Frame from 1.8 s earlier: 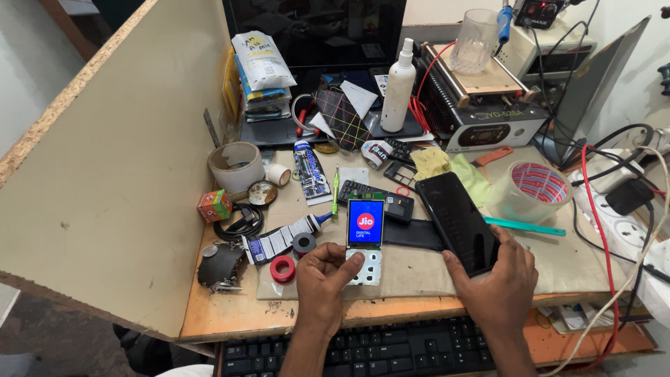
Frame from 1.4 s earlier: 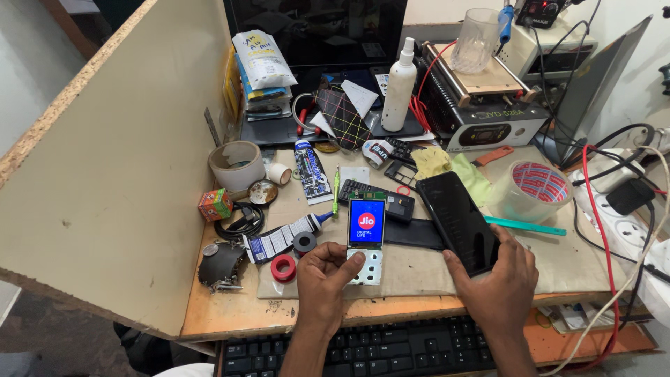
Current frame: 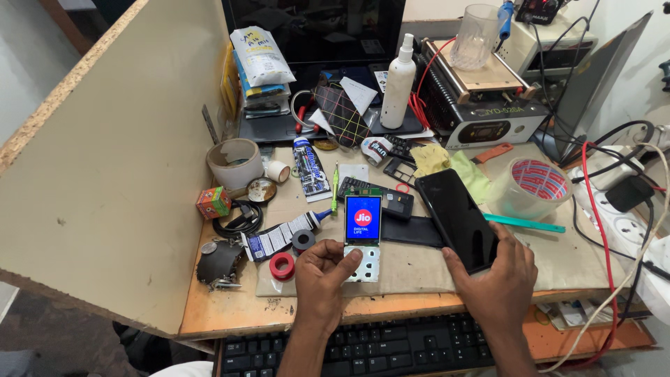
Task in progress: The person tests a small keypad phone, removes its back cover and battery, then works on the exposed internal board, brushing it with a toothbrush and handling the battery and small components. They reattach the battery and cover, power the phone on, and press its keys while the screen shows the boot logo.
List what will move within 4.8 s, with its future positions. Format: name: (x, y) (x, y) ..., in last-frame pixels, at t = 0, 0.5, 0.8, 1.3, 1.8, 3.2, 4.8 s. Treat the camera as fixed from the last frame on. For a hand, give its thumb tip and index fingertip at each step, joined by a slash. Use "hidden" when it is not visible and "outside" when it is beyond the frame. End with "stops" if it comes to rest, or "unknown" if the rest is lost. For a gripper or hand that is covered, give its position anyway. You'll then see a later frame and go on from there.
keypad phone circuit board with screen: (362, 235) (357, 235) (350, 236) (353, 235) (350, 234) (347, 234) (358, 229)
black phone front housing with keypad: (377, 197) (377, 197) (377, 197) (375, 196) (379, 185) (390, 187) (386, 211)
left hand: (356, 254)/(347, 251) (350, 254)/(341, 249) (345, 255)/(339, 249) (347, 255)/(338, 249) (345, 254)/(336, 248) (342, 254)/(337, 249) (352, 246)/(345, 242)
right hand: (446, 253)/(494, 225) (447, 253)/(494, 224) (440, 246)/(485, 217) (380, 216)/(389, 176) (396, 187)/(398, 182) (410, 199)/(407, 169) (372, 256)/(364, 241)

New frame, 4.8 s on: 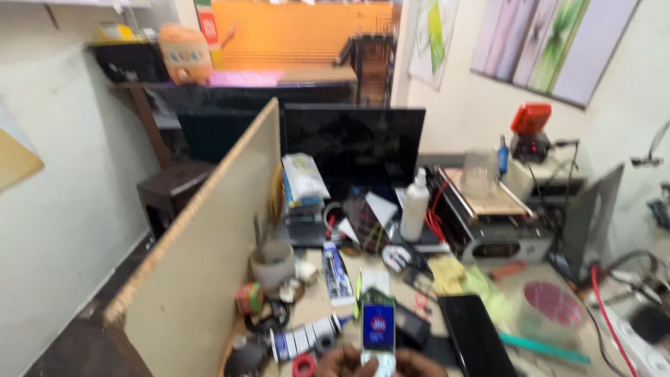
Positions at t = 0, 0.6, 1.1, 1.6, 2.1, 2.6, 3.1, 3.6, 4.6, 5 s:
right hand: (391, 370)/(384, 352) (392, 371)/(386, 368) unknown

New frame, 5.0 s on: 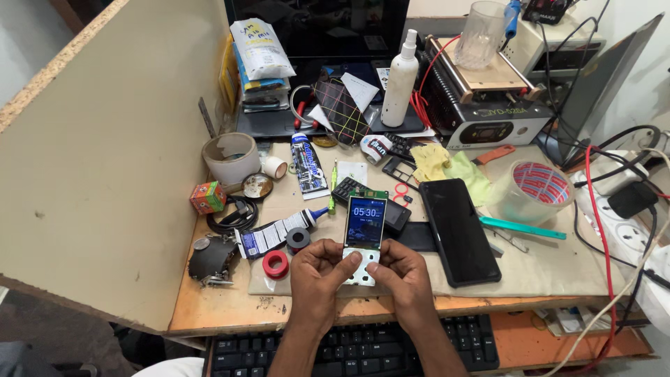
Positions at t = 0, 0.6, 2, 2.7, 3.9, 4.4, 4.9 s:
keypad phone circuit board with screen: (363, 238) (360, 235) (368, 227) (379, 231) (388, 251) (410, 251) (381, 246)
left hand: (355, 257)/(345, 254) (352, 255)/(342, 252) (358, 240)/(359, 242) (373, 253)/(365, 255) (381, 273)/(372, 273) (380, 284)/(373, 271) (372, 267)/(362, 265)
right hand: (369, 265)/(365, 259) (371, 267)/(368, 266) (373, 285)/(380, 263) (385, 292)/(391, 284) (410, 268)/(400, 245) (397, 269)/(405, 221) (388, 276)/(396, 223)

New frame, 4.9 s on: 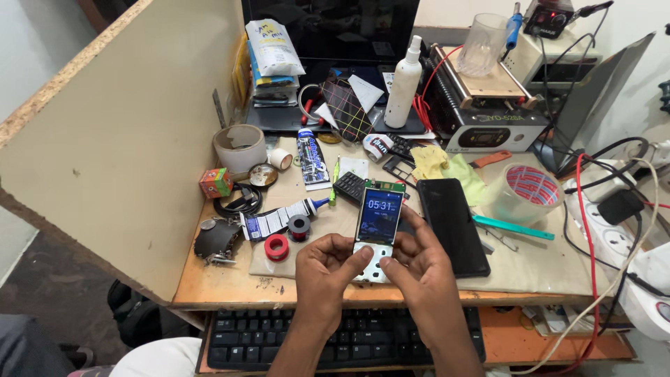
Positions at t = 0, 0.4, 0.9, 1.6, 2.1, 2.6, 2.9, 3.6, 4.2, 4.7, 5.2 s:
keypad phone circuit board with screen: (377, 232) (378, 236) (380, 237) (372, 226) (374, 223) (376, 224) (375, 225) (378, 225) (398, 222) (412, 225) (419, 228)
black phone battery: hidden hidden hidden hidden hidden hidden hidden hidden (381, 216) (346, 219) (343, 224)
left hand: (368, 252)/(358, 250) (370, 255)/(360, 253) (371, 258)/(361, 257) (364, 245)/(358, 242) (366, 242)/(362, 238) (361, 247)/(364, 238) (359, 247)/(361, 239) (363, 248)/(364, 240) (367, 231)/(369, 225) (340, 221)/(336, 221) (391, 264)/(386, 246)
right hand: (381, 259)/(392, 212) (383, 269)/(383, 238) (383, 271)/(387, 233) (375, 257)/(375, 230) (375, 252)/(375, 227) (377, 252)/(379, 227) (376, 253)/(376, 227) (380, 253)/(383, 225) (394, 240)/(389, 215) (408, 245)/(402, 207) (409, 251)/(409, 208)

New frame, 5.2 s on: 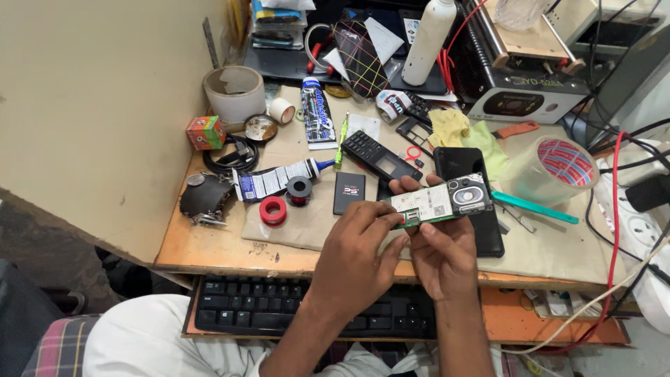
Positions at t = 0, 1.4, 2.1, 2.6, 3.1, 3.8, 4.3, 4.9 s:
keypad phone circuit board with screen: (438, 202) (436, 212) (439, 212) (441, 214) (428, 211) (394, 225) stops
small red and white SIM card: hidden (398, 225) (400, 224) (404, 225) (398, 231) (384, 242) (384, 249) (386, 250)
left hand: (403, 240)/(399, 219) (396, 239)/(392, 222) (398, 237)/(399, 218) (403, 239)/(402, 217) (398, 245)/(390, 216) (385, 257)/(368, 216) (385, 261)/(370, 218) (389, 264)/(368, 221)
right hand: (424, 227)/(428, 178) (415, 237)/(432, 186) (417, 236)/(435, 186) (419, 236)/(438, 187) (422, 233)/(421, 183) (421, 258)/(420, 236) (393, 256)/(386, 238) (394, 256)/(387, 240)

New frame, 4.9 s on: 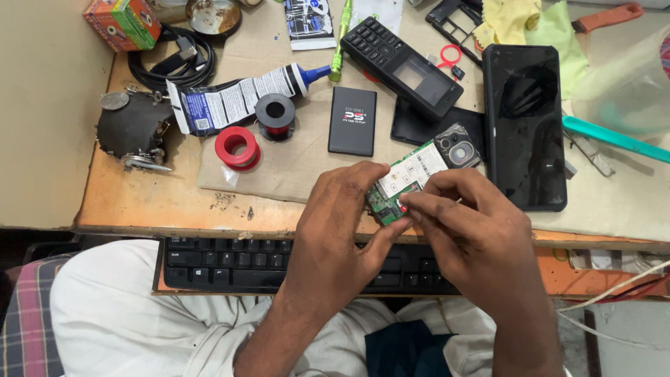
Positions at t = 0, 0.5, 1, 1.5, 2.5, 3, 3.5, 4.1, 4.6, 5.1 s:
keypad phone circuit board with screen: (422, 174) (421, 175) (425, 174) (424, 173) (427, 172) (427, 187) (430, 204) (459, 218) (474, 228) (507, 251)
small red and white SIM card: (403, 206) (402, 201) hidden hidden hidden (408, 215) (410, 235) (427, 255) (442, 279) (460, 307)
left hand: (407, 227)/(380, 168) (408, 225)/(378, 171) (410, 224)/(380, 172) (410, 225)/(380, 186) (413, 222)/(406, 196) (407, 232)/(404, 205) (409, 256)/(388, 207) (441, 301)/(395, 246) (460, 352)/(445, 289) (434, 359)/(429, 283)
right hand: (414, 214)/(407, 193) (420, 218)/(406, 193) (412, 218)/(406, 195) (413, 214)/(408, 195) (463, 231)/(470, 213) (447, 244)/(419, 232) (432, 243)/(412, 215) (443, 257)/(434, 214) (498, 276)/(451, 237) (479, 315)/(478, 240)

